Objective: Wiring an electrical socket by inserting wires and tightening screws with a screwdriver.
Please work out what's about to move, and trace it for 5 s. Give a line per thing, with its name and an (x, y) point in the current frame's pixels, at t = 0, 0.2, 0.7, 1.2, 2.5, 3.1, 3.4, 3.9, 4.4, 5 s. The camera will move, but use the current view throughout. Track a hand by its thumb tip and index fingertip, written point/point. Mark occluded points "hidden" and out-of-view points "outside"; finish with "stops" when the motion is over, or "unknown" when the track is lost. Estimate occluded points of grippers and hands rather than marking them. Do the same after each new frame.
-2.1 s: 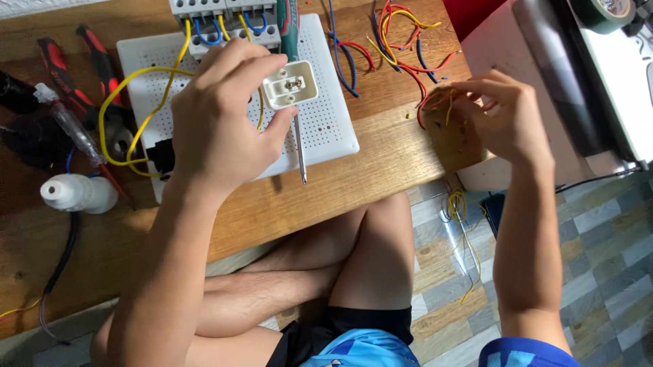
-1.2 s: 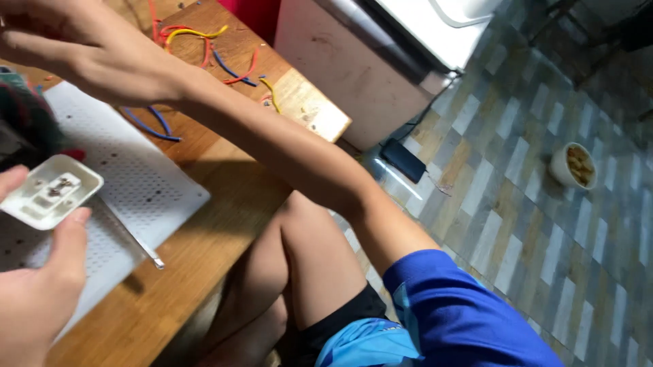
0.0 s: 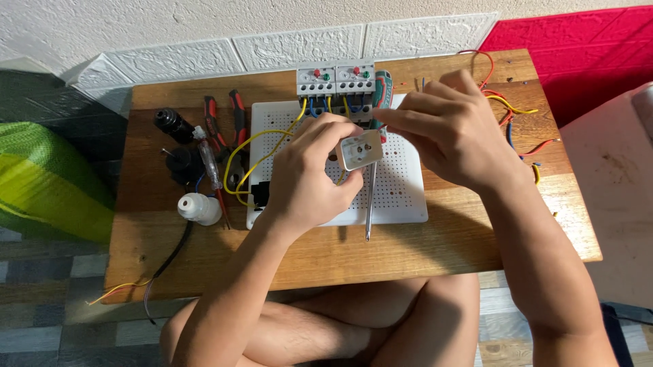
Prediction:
white electrical socket: (360, 150) (361, 149) (360, 148) (361, 150) (364, 153) (368, 164) (367, 163) (368, 162) (365, 159) (359, 152)
short red wire: (382, 106) (384, 131) (371, 139) hidden (375, 143) (380, 145) (365, 107) (361, 109) (351, 112) (341, 105)
left hand: (355, 164)/(358, 135) (353, 164)/(357, 139) (359, 157)/(359, 131) (362, 156)/(360, 136) (367, 160)/(364, 139) (361, 168)/(366, 163) (361, 165)/(377, 152) (365, 170)/(379, 140) (361, 172)/(378, 133) (352, 163)/(366, 129)
right hand: (390, 125)/(374, 116) (386, 124)/(390, 126) (380, 132)/(375, 137) (378, 136)/(376, 136) (386, 134)/(367, 136) (379, 142)/(377, 139) (380, 140)/(377, 116) (378, 143)/(371, 128) (384, 136)/(382, 121) (388, 110)/(395, 78)

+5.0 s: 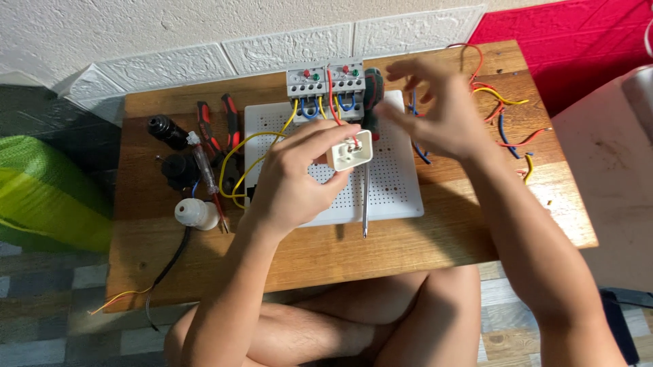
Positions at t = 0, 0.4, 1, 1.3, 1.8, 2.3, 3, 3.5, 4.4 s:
green-handled screwdriver: (371, 133) (386, 137) (518, 90) (495, 85) (504, 80) (491, 87) (486, 89) (489, 86) (471, 85)
short red wire: (332, 105) (321, 102) (332, 107) (328, 104) (329, 107) (327, 111) (328, 110) (331, 112) (336, 118)
left hand: (345, 162)/(357, 127) (340, 159)/(346, 122) (341, 166)/(353, 134) (350, 160)/(352, 130) (356, 166)/(354, 134) (352, 166)/(352, 136) (355, 168)/(352, 136) (351, 172)/(355, 138) (347, 170)/(356, 142)
right hand: (378, 107)/(385, 76) (366, 130)/(378, 62) (588, 35)/(569, 28) (575, 54)/(556, 33) (582, 60)/(574, 39) (569, 65)/(557, 44) (563, 65)/(550, 41) (565, 59)/(550, 34) (581, 37)/(550, 25)

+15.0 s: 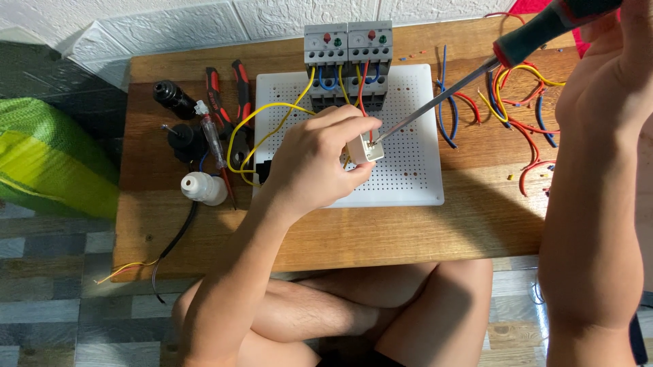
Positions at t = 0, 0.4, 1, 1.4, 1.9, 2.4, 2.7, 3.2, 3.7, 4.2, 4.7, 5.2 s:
right hand: outside outside outside outside outside outside outside outside/(616, 28) outside outside outside/(624, 41) outside/(627, 22)

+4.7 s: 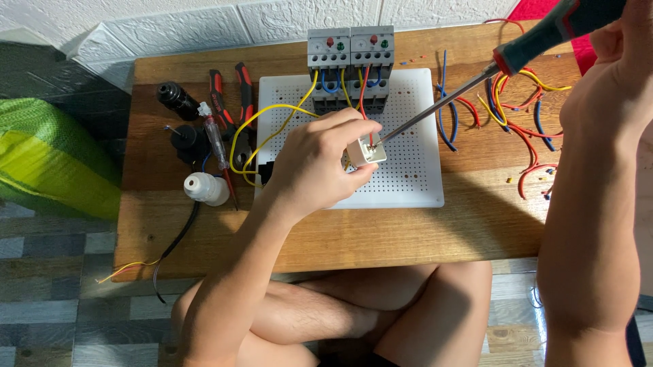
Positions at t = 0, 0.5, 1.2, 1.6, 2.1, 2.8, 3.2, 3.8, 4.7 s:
white electrical socket: (367, 151) (368, 151) (372, 145) (378, 135) (377, 133) stops
green-handled screwdriver: (497, 66) (497, 68) (551, 52) (499, 108) (445, 118) stops
short red wire: (362, 101) (363, 101) (362, 100) (375, 82) stops
long loose yellow wire: (504, 77) (504, 77) (504, 77) (504, 77) (504, 77) (504, 77) (504, 77) (497, 86) (493, 98)
left hand: (372, 163)/(377, 131) (372, 163)/(377, 131) (378, 160)/(383, 125) (373, 149)/(390, 113) (373, 149)/(387, 98) (371, 157)/(375, 111) (372, 152)/(374, 115) stops
right hand: outside/(622, 47) outside/(624, 29) outside (516, 6)/outside (454, 58)/(470, 28) (527, 56)/(534, 53) (537, 68)/(542, 54) (512, 70)/(506, 70) (513, 73)/(509, 64)

